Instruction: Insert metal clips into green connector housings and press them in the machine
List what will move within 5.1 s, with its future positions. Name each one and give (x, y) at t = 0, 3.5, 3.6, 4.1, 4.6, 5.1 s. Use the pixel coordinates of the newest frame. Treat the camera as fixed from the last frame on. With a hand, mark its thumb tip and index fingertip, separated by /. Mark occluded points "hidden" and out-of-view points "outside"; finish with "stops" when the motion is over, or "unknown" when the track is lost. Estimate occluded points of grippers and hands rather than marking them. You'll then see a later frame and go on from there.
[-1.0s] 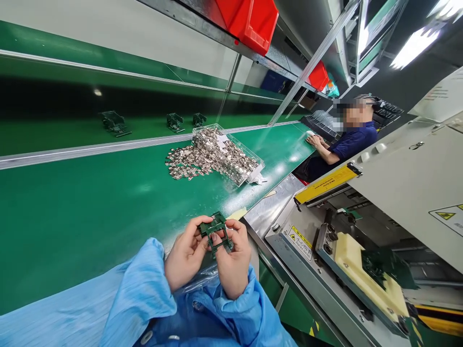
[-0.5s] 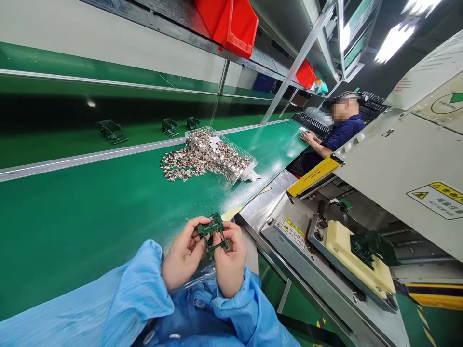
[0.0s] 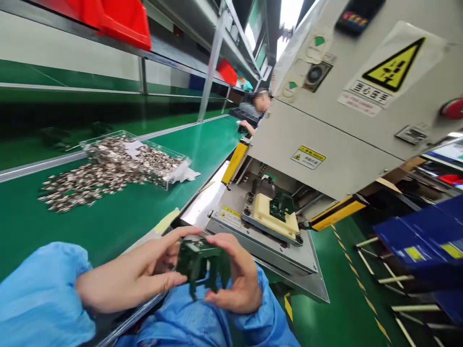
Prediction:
green connector housing: hidden hidden hidden hidden outside (59, 276)
small metal clips: hidden (76, 186) (76, 185) (76, 183) (92, 265) (89, 270)
right hand: (207, 304)/(215, 244) (82, 188)/(77, 190) (83, 187)/(78, 190) (84, 184)/(77, 189) (93, 260)/(94, 257) (85, 275)/(100, 263)

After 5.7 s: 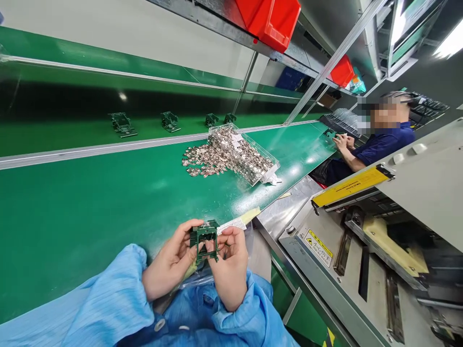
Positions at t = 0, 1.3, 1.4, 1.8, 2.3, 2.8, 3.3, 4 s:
green connector housing: (205, 241) (211, 254) (216, 223) (224, 222) (235, 225) (229, 215) (229, 224) (236, 233)
small metal clips: (213, 241) (231, 274) (237, 253) (232, 233) (229, 241) (227, 247) (242, 239) hidden
left hand: (201, 245)/(203, 224) (217, 255)/(217, 237) (224, 234)/(220, 218) (234, 227)/(228, 213) (243, 229)/(237, 215) (240, 221)/(230, 207) (235, 231)/(228, 214) (236, 241)/(236, 225)
right hand: (207, 241)/(219, 235) (238, 262)/(237, 261) (240, 249)/(239, 249) (234, 231)/(231, 240) unknown

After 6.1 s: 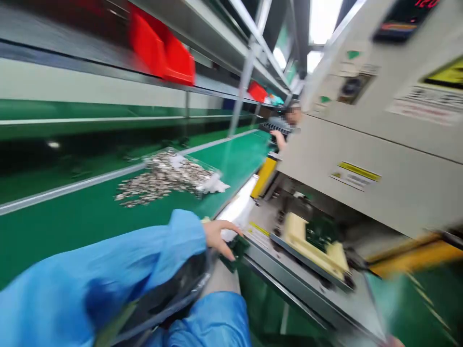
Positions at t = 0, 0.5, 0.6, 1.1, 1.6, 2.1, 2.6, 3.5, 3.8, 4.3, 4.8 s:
green connector housing: (235, 251) (114, 225) (88, 220) outside (21, 178) stops
green connector housing: hidden hidden hidden hidden hidden outside (16, 256) (131, 257) (131, 262) (134, 266) (128, 271)
small metal clips: hidden hidden hidden hidden (127, 199) (128, 212) (116, 262) (151, 262) (142, 264) (141, 268) (155, 275)

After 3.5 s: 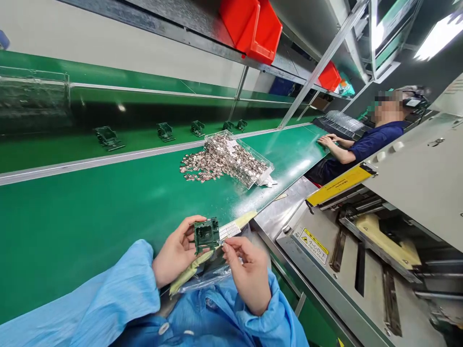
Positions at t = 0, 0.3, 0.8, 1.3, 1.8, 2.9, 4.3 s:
green connector housing: (207, 234) (205, 238) (206, 241) (202, 244) (211, 230) (238, 223) (222, 231)
small metal clips: (222, 244) (213, 242) (211, 245) (220, 254) (227, 262) (233, 236) (228, 237)
left hand: (212, 248)/(204, 222) (208, 248)/(205, 225) (201, 243)/(205, 229) (200, 244)/(201, 231) (214, 237)/(211, 223) (237, 225)/(232, 213) (219, 237)/(218, 221)
right hand: (226, 247)/(222, 245) (217, 243)/(210, 245) (213, 241)/(211, 249) (207, 243)/(211, 246) (231, 253)/(229, 255) (229, 240)/(226, 256) (232, 237)/(226, 238)

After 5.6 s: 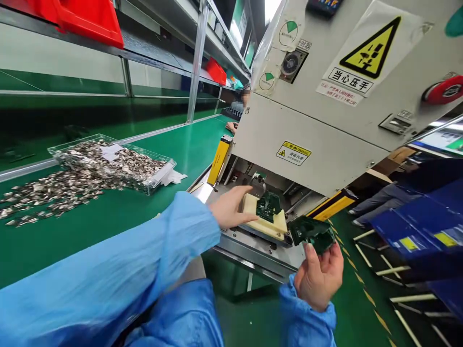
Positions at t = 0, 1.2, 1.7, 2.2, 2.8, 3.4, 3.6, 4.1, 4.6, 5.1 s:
green connector housing: (269, 205) (200, 229) (194, 227) outside outside stops
green connector housing: (312, 234) (253, 201) stops
green connector housing: hidden hidden hidden hidden hidden hidden hidden hidden outside (8, 312)
small metal clips: hidden hidden hidden hidden (92, 191) (70, 210) (57, 221) outside (18, 299) (33, 310)
left hand: (255, 218)/(253, 190) (198, 231)/(201, 219) (186, 233)/(195, 217) outside unknown

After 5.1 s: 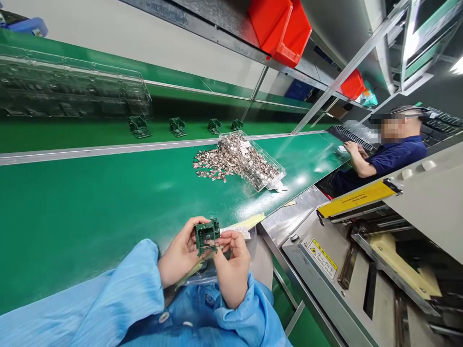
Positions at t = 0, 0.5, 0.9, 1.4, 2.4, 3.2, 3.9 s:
green connector housing: (207, 235) (209, 241) (207, 245) (210, 252) (246, 224) (238, 225) (238, 236)
small metal clips: (214, 243) (214, 246) hidden hidden (245, 231) (232, 256) hidden
left hand: (216, 251)/(208, 225) (210, 244)/(210, 229) (208, 245)/(209, 231) (211, 257)/(214, 241) (250, 225)/(246, 212) (244, 227)/(240, 215) (235, 238)/(238, 225)
right hand: (214, 243)/(219, 238) (213, 241)/(220, 240) (212, 243)/(221, 238) (218, 253)/(226, 253) (243, 234)/(235, 244) (233, 251)/(233, 259) (240, 235)/(239, 238)

